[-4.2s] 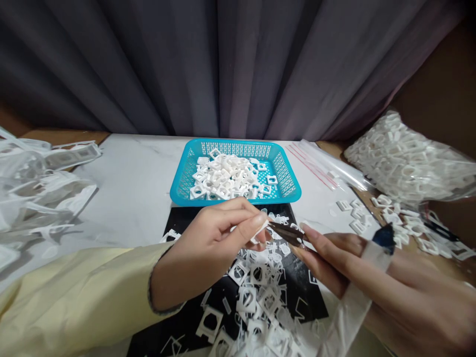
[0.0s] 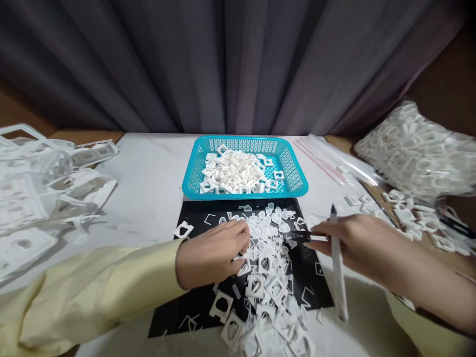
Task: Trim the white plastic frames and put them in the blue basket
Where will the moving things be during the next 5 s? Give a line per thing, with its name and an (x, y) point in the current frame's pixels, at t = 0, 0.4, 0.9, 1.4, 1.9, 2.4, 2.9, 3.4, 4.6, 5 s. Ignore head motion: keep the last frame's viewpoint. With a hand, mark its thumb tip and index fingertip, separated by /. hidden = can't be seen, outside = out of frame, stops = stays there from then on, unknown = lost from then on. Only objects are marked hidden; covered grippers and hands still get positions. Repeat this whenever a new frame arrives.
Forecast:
pink-handled thread snips: (305, 236) (296, 239) (298, 245) (302, 255) (308, 269) stops
white-wrapped craft knife: (338, 263) (308, 256) (292, 274) (287, 253) (375, 238) (348, 264) (335, 290) (317, 293) (305, 230) (302, 230)
small white plastic frame: hidden (245, 244) (259, 235) (258, 244) (251, 240) (252, 246) (251, 250) (251, 249) (257, 248) (256, 250)
left hand: (241, 257)/(244, 260) (237, 252)/(240, 256) (257, 247)/(257, 231) (265, 240)/(255, 250) (259, 234)/(249, 242) (262, 237)/(255, 245) (261, 246)/(251, 253) (261, 245)/(252, 251) (263, 245)/(252, 254) (263, 249)/(255, 256)
right hand: (313, 242)/(313, 242) (296, 248)/(299, 241) (271, 244)/(266, 243) (264, 240)/(278, 238) (304, 218)/(290, 238) (286, 256)/(296, 267) (280, 266)/(272, 272) (284, 263)/(269, 268) (265, 256)/(265, 267) (266, 259)/(266, 275)

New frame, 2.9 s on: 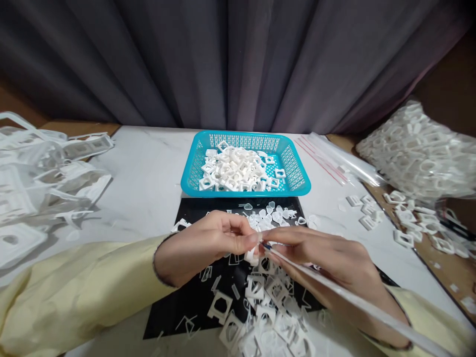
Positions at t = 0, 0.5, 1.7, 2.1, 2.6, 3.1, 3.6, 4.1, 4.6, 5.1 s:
white-wrapped craft knife: (346, 296) (327, 299) (312, 230) (309, 231) (300, 252) (307, 231) (307, 231) (341, 223) (398, 212) (409, 216)
small white plastic frame: (254, 250) (254, 249) (260, 248) (259, 250) (256, 241) (255, 247) (255, 248) (229, 170) hidden hidden
left hand: (264, 247)/(254, 253) (265, 245)/(255, 251) (267, 246)/(255, 254) (267, 250)/(258, 256) (266, 239)/(257, 247) (263, 241)/(255, 251) (265, 242)/(256, 250) (221, 192)/(228, 187) (228, 206)/(202, 234) (262, 267)/(261, 263)
right hand: (284, 267)/(277, 274) (289, 265)/(273, 271) (270, 257)/(269, 269) (270, 261)/(270, 277) (265, 285)/(259, 301) (266, 253)/(264, 269) (265, 254)/(266, 267) (293, 239)/(292, 257) (330, 203)/(318, 201) (328, 211)/(323, 211)

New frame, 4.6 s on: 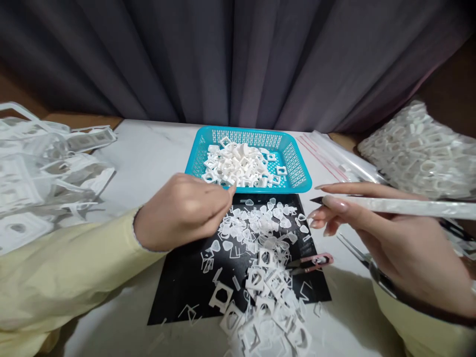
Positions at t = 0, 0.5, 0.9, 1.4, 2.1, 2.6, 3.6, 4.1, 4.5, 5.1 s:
white-wrapped craft knife: (398, 206) (408, 211) (413, 213) (360, 228) (356, 250) (354, 291) (328, 231) (315, 233) (318, 230) (305, 236)
small white plastic frame: hidden hidden (261, 251) (270, 226) (262, 238) (258, 235) (259, 238) stops
left hand: (232, 199)/(207, 226) (263, 260)/(262, 256) (269, 266)/(254, 254) (275, 216)/(269, 236) (272, 227)/(277, 255) (271, 218)/(277, 250) (268, 222)/(258, 253) (267, 224)/(264, 254) (268, 221)/(256, 254) (268, 228)/(258, 258)
right hand: (332, 198)/(320, 196) (330, 206)/(325, 206) (327, 208)/(323, 209) (292, 231)/(292, 242) (284, 242)/(285, 253) (289, 253)/(277, 256) (271, 246)/(271, 259) (271, 253)/(271, 270) (273, 249)/(275, 268) (263, 257)/(266, 275)

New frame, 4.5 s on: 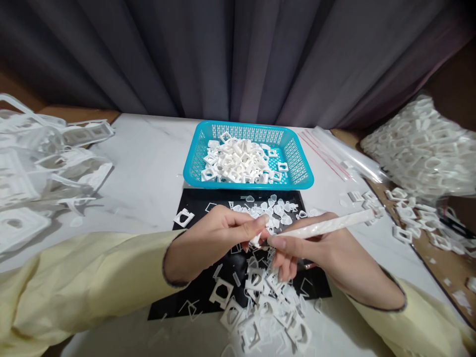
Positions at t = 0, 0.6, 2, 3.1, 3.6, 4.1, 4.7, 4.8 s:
pink-handled thread snips: (306, 264) (306, 264) (306, 264) (306, 264) (306, 264) (316, 248) (299, 252) (295, 249)
white-wrapped craft knife: (321, 227) (308, 233) (311, 226) (316, 222) (345, 285) (355, 292) (372, 298) (369, 300)
small white plastic frame: (259, 237) (258, 236) (258, 237) (260, 236) (261, 216) (264, 223) stops
left hand: (269, 218)/(257, 251) (269, 224)/(259, 255) (267, 224)/(257, 251) (270, 217)/(263, 251) (261, 223)/(281, 232) (262, 227)/(288, 235) (263, 231)/(285, 229) (262, 234)/(285, 232)
right hand: (274, 246)/(277, 266) (264, 254)/(267, 272) (272, 241)/(274, 262) (280, 238)/(282, 261) (334, 250)/(305, 230) (345, 268)/(332, 244) (306, 273)/(297, 248) (301, 272)/(291, 246)

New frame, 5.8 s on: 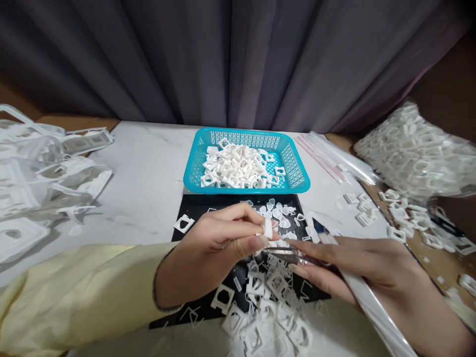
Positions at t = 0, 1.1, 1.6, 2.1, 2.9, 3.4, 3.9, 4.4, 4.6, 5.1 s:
pink-handled thread snips: (293, 254) (289, 256) hidden hidden (383, 228) (366, 230) (346, 225) (329, 224) (326, 230) hidden
white-wrapped craft knife: (364, 296) (356, 298) (353, 297) (364, 293) (364, 259) (348, 250) (335, 246) (327, 248) (325, 249) (333, 272)
small white plastic frame: (268, 229) (267, 229) (258, 239) (234, 197) hidden hidden hidden hidden hidden hidden
pile of white plastic frames: (268, 306) (268, 306) (268, 306) (268, 306) (268, 306) (272, 273) (275, 247) (271, 251) (263, 246) (263, 246)
left hand: (263, 239)/(285, 241) (265, 236)/(280, 245) (268, 227)/(277, 256) (243, 214)/(231, 215) (254, 182)/(258, 199) unknown
right hand: (305, 273)/(290, 254) (305, 276)/(287, 253) (316, 269)/(305, 224) (327, 249)/(327, 215) (337, 228)/(341, 212) (329, 227)/(327, 210) (319, 225)/(315, 211) (308, 230)/(308, 217) (304, 240)/(305, 221) (306, 237)/(295, 223)

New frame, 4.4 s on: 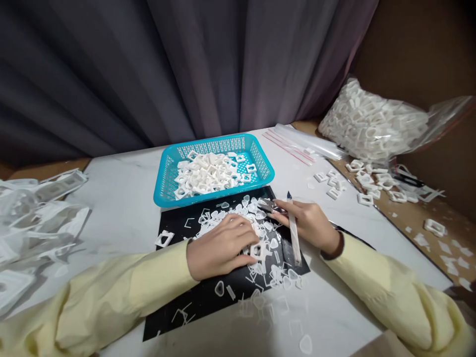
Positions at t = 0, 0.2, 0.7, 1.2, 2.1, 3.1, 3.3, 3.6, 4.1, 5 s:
white-wrapped craft knife: (293, 228) (289, 229) (275, 247) (272, 243) (285, 210) (292, 204) (294, 204) (296, 203) (277, 215) (297, 225)
pile of white plastic frames: (242, 244) (226, 241) stops
small white plastic frame: hidden (249, 232) (245, 224) (240, 226) (238, 229) (220, 172) hidden hidden hidden hidden
left hand: (259, 260)/(260, 245) (249, 244)/(247, 225) (245, 233)/(242, 227) (242, 214)/(246, 226) (242, 222)/(241, 232) (216, 189)/(221, 184) (213, 189)/(212, 186) (220, 230)/(213, 242) (230, 234)/(225, 248) (244, 235)/(239, 236)
right hand: (275, 217)/(275, 205) (269, 227)/(271, 210) (254, 224)/(244, 214) (251, 224)/(248, 217) (249, 225)/(255, 225) (254, 211)/(263, 216) (256, 206)/(259, 200) (257, 200)/(260, 194) (252, 229)/(254, 226) (249, 232)/(248, 230)

